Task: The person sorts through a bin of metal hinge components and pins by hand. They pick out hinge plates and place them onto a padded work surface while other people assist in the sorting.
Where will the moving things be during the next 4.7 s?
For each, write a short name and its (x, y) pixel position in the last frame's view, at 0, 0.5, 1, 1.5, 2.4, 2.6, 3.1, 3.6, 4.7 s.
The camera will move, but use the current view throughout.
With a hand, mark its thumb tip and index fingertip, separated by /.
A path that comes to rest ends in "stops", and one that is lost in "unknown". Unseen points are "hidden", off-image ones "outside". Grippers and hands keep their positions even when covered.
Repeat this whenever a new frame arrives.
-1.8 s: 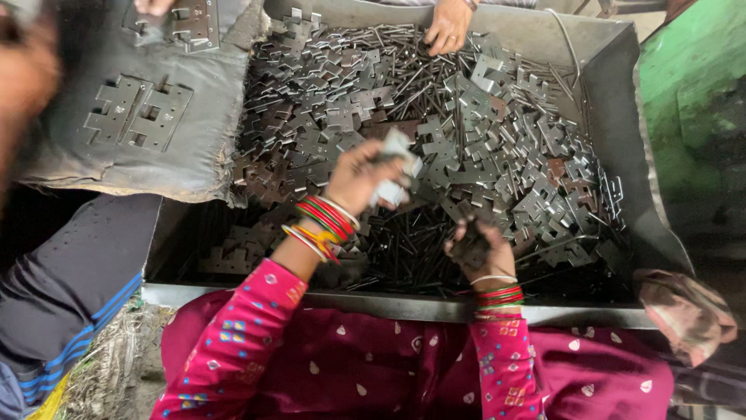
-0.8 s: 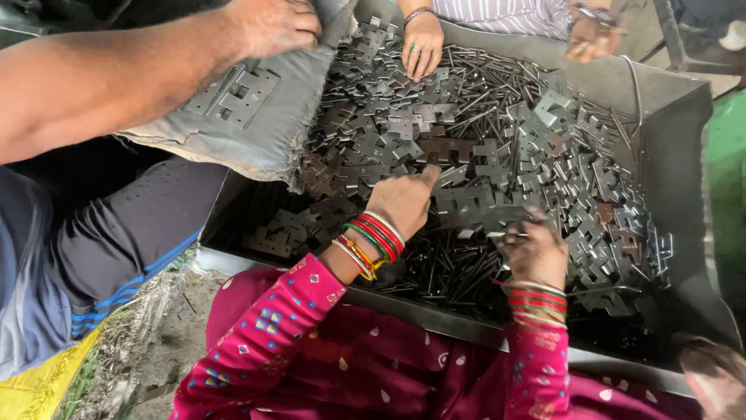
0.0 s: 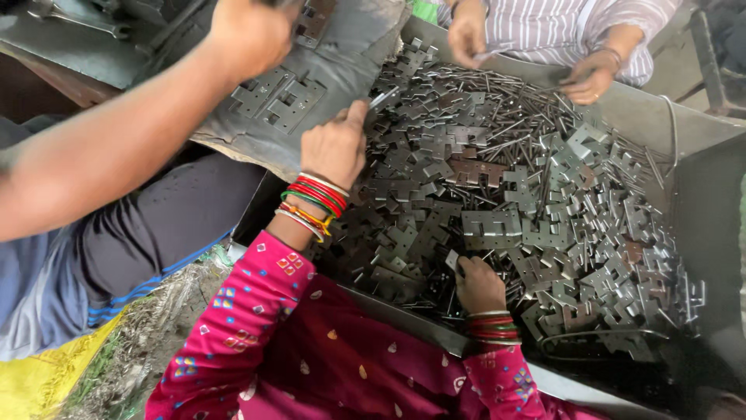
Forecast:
silver hinge plate: (384, 98) (243, 49) (265, 88) stops
rusty hinge plate: (379, 102) (239, 53) (242, 80) stops
rust-backed hinge plate: (455, 262) (455, 264) (458, 267) (540, 311) (509, 274) (504, 230) (368, 85) (300, 99) (300, 99)
silver hinge plate: hidden hidden hidden (436, 208) (511, 251) (494, 219) (364, 87) (280, 90) (280, 90)
grey notched hinge plate: (491, 225) (491, 225) (491, 225) (491, 225) (491, 225) (491, 227) (491, 231) (538, 272) (461, 264)
left hand: (357, 133)/(362, 109) (235, 66)/(225, 54) (426, 206)/(424, 206) (436, 234)/(435, 225) (486, 264)/(489, 249) (467, 226)/(474, 215) (340, 111)/(342, 101) (419, 151)/(402, 141) (467, 202)/(466, 180)
right hand: (457, 274)/(461, 264) (454, 277)/(458, 260) (462, 279)/(461, 263) (557, 286)/(541, 280) (532, 266)/(500, 254) (505, 241)/(510, 239) (510, 239)/(519, 240) (577, 274)/(571, 270) (458, 274)/(467, 265)

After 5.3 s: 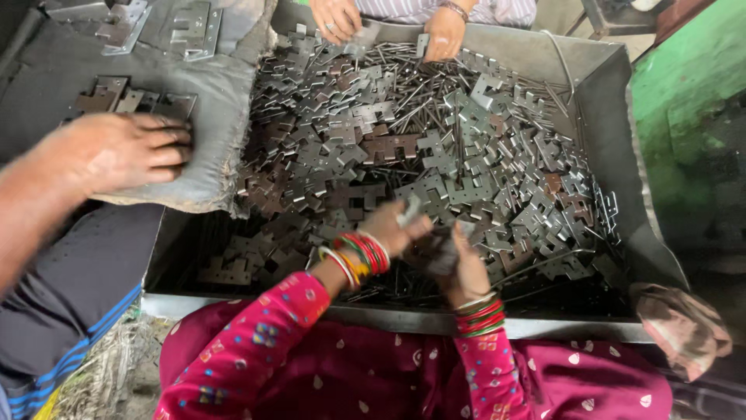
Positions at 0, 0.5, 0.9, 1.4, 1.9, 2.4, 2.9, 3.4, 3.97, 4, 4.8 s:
grey notched hinge plate: (442, 253) (304, 97) (166, 126) (166, 126) (166, 126) (166, 126) (166, 126) hidden hidden hidden hidden
silver hinge plate: (410, 212) (298, 101) (139, 122) (139, 122) (139, 122) (139, 122) (139, 122) hidden hidden hidden hidden
dark grey hinge plate: hidden (475, 219) (483, 219) (506, 260) (393, 240) (470, 259) (442, 213) (80, 62) hidden hidden hidden
silver hinge plate: hidden hidden hidden (358, 191) (404, 177) (396, 171) (418, 188) (77, 65) hidden hidden hidden
dark grey hinge plate: hidden hidden hidden hidden hidden hidden hidden (429, 198) (472, 206) (466, 213) (394, 205)
left hand: (433, 220)/(404, 204) (284, 129)/(287, 120) (236, 99)/(211, 62) (366, 211)/(363, 208) (395, 182)/(393, 165) (390, 165)/(398, 163) (409, 189)/(410, 174) (73, 86)/(58, 71) (364, 150)/(354, 143) (374, 165)/(365, 156) (371, 211)/(376, 198)
right hand: (459, 226)/(435, 230) (464, 230)/(478, 214) (478, 222)/(489, 213) (539, 236)/(526, 239) (394, 254)/(405, 242) (482, 226)/(473, 225) (431, 214)/(437, 200) (405, 230)/(418, 208) (468, 206)/(467, 201) (479, 207)/(475, 204) (402, 222)/(401, 202)

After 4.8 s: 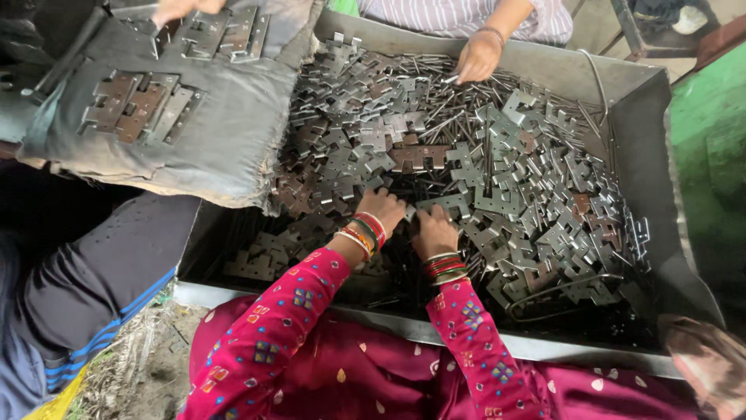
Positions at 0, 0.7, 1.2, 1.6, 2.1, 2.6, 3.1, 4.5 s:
dark grey hinge plate: (413, 218) (519, 263) (458, 245) (325, 93) (222, 114) (222, 114) (222, 114) hidden
grey hinge plate: (375, 187) (403, 193) (449, 242) (322, 96) (206, 111) (206, 111) (206, 111) hidden
grey notched hinge plate: (444, 205) (444, 205) (444, 205) (446, 213) (454, 205) (490, 246) (470, 229) (453, 233)
silver hinge plate: hidden hidden hidden hidden hidden hidden (402, 185) (445, 217)
left hand: (389, 223)/(395, 209) (393, 181)/(386, 160) (446, 257)/(446, 238) (303, 122)/(303, 117) (370, 162)/(362, 154) (401, 234)/(402, 231) (400, 170)/(398, 155) (429, 228)/(433, 222)
right hand: (420, 235)/(420, 215) (544, 245)/(530, 243) (488, 230)/(456, 227) (457, 221)/(477, 216) (464, 215)/(469, 213) (517, 225)/(487, 220) (451, 233)/(460, 229) (464, 234)/(461, 225)

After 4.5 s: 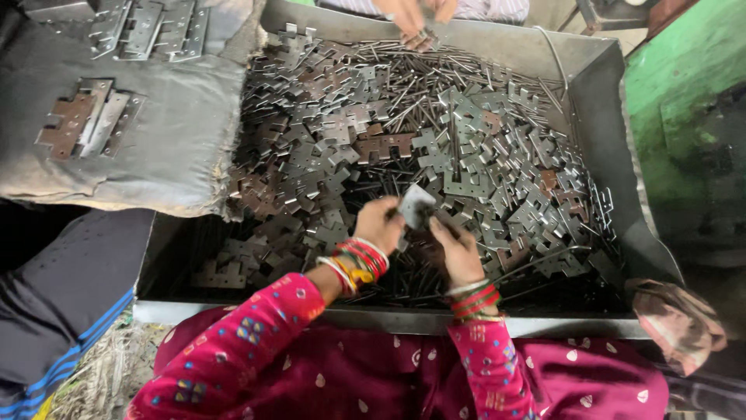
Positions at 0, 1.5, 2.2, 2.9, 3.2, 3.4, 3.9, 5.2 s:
dark grey hinge plate: hidden (479, 257) (395, 232) (432, 235) (383, 155) (241, 84) (158, 122) hidden
silver hinge plate: hidden hidden (379, 183) (423, 237) (378, 159) (238, 88) (129, 120) hidden
dark grey hinge plate: hidden hidden hidden hidden hidden (454, 209) (460, 213) (436, 229)
left hand: (400, 219)/(404, 212) (344, 210)/(343, 207) (381, 180)/(379, 168) (432, 258)/(426, 229) (366, 180)/(364, 168) (227, 120)/(226, 119) (358, 166)/(346, 162) (386, 156)/(397, 166)
right hand: (434, 222)/(432, 212) (489, 238)/(488, 221) (387, 245)/(395, 235) (447, 223)/(428, 225) (435, 212)/(449, 208) (449, 214)/(471, 207) (482, 196)/(486, 199) (419, 229)/(428, 223)

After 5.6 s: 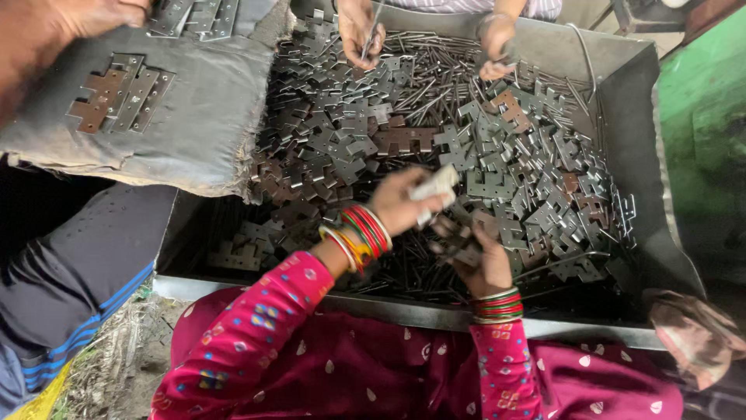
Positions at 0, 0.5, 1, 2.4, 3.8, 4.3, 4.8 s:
dark grey hinge plate: (458, 240) (302, 84) (193, 107) hidden hidden hidden hidden
silver hinge plate: (435, 189) (299, 86) (170, 105) hidden hidden hidden hidden
dark grey hinge plate: hidden (469, 212) (473, 211) (478, 249) (194, 100) stops
silver hinge plate: hidden hidden hidden (391, 158) (169, 99) stops
rust-backed hinge plate: hidden hidden hidden hidden (502, 222) (453, 232) (480, 229)
silver hinge plate: hidden hidden hidden hidden hidden (395, 183) (405, 152)
left hand: (446, 199)/(441, 187) (304, 119)/(304, 103) (343, 123)/(335, 118) (384, 123)/(404, 138) (389, 203)/(390, 201) (399, 177)/(391, 170) (401, 140)/(399, 133)
right hand: (480, 223)/(464, 222) (455, 219)/(472, 208) (459, 219)/(472, 209) (493, 226)/(475, 221) (550, 232)/(545, 214) (438, 235)/(441, 226) (455, 226)/(458, 223)

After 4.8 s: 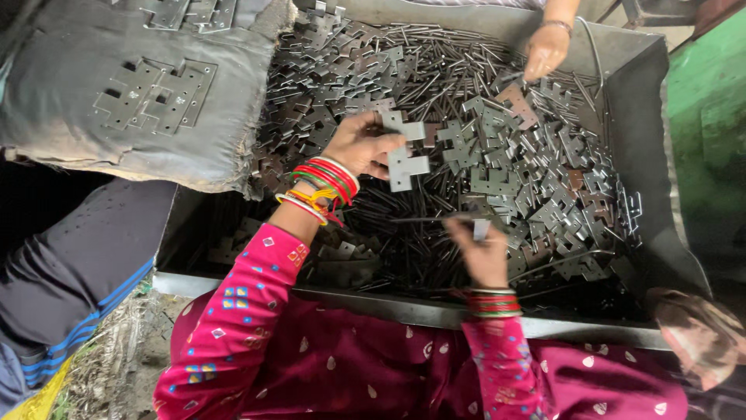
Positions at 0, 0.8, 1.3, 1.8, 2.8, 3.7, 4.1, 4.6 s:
rust-backed hinge plate: (478, 229) (415, 146) (303, 125) (186, 103) stops
silver hinge plate: (403, 150) (411, 148) (285, 124) (153, 99) stops
grey hinge plate: hidden hidden (498, 239) (544, 261) (499, 204) (298, 78) (77, 61) (98, 90)
silver hinge plate: hidden hidden hidden (337, 163) (392, 99) (304, 74) (84, 59) (128, 97)
left hand: (399, 138)/(398, 131) (394, 181)/(394, 156) (216, 84)/(188, 52) (350, 176)/(351, 172) (383, 106)/(380, 84) (302, 109)/(300, 96) (95, 84)/(74, 71) (380, 142)/(374, 129)
right hand: (453, 226)/(456, 222) (478, 236)/(505, 226) (487, 231)/(504, 228) (590, 248)/(560, 241) (467, 200)/(466, 196) (511, 254)/(517, 240) (516, 244)/(527, 237) (530, 236)/(534, 229)

